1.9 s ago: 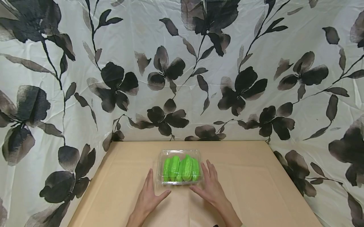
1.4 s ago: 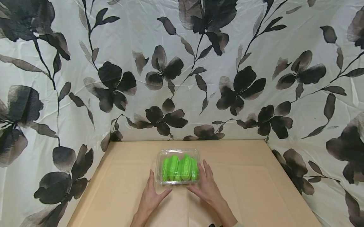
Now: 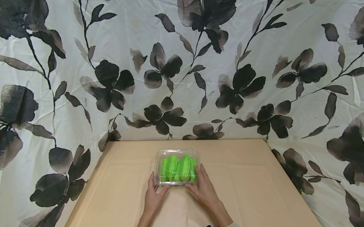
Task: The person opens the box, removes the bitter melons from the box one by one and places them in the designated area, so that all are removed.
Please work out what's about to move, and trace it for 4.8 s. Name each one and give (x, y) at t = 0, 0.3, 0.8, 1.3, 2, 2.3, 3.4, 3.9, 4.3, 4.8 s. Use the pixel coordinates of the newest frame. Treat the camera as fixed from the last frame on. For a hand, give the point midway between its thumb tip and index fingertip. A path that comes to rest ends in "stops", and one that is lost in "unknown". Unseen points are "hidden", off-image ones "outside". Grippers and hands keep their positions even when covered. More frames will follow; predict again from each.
right hand: (190, 176) (189, 176) (190, 175) (192, 175) (195, 172) (196, 172) (199, 166) (198, 157) (198, 152) (198, 151)

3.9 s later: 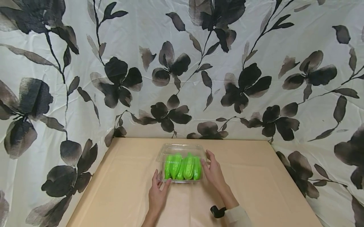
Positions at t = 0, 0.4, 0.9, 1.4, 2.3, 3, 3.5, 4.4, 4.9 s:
left hand: (162, 176) (162, 176) (162, 176) (161, 176) (160, 178) (159, 180) (158, 184) (162, 186) (163, 186)

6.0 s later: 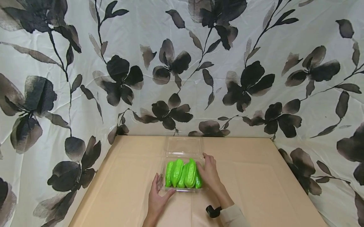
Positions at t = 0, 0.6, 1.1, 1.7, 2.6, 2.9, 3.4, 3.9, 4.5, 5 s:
green bitter melon: (191, 173) (191, 173) (192, 173) (191, 173) (190, 171) (192, 171) (197, 168) (207, 165) (215, 167) (215, 170)
right hand: (199, 159) (195, 166) (191, 173) (190, 175) (190, 175) (191, 174) (197, 172) (207, 170) (215, 171) (215, 174)

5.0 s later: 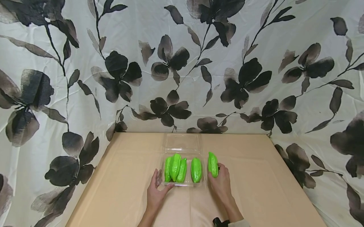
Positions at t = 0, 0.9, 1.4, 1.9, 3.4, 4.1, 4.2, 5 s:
green bitter melon: (213, 165) (211, 167) (209, 168) stops
right hand: (213, 170) (212, 172) (213, 171) (213, 173) (209, 164) (196, 165) (195, 166) (186, 166)

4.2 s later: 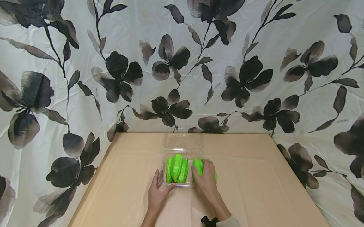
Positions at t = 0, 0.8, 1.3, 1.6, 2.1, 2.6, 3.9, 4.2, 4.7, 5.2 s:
green bitter melon: (177, 167) (177, 167) (177, 167) (177, 167) (177, 167) (177, 166) (177, 164) (179, 163) (183, 163) (186, 162)
right hand: (197, 165) (188, 165) (183, 166) (180, 166) (175, 166) (173, 166) (177, 167) (179, 166) (182, 167) (186, 167)

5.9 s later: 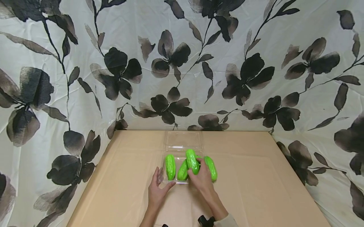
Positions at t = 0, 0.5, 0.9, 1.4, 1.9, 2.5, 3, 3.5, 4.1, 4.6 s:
green bitter melon: (193, 161) (201, 161) (208, 160) (216, 160) (221, 162) (223, 164) stops
right hand: (193, 165) (202, 165) (209, 164) (217, 164) (221, 166) stops

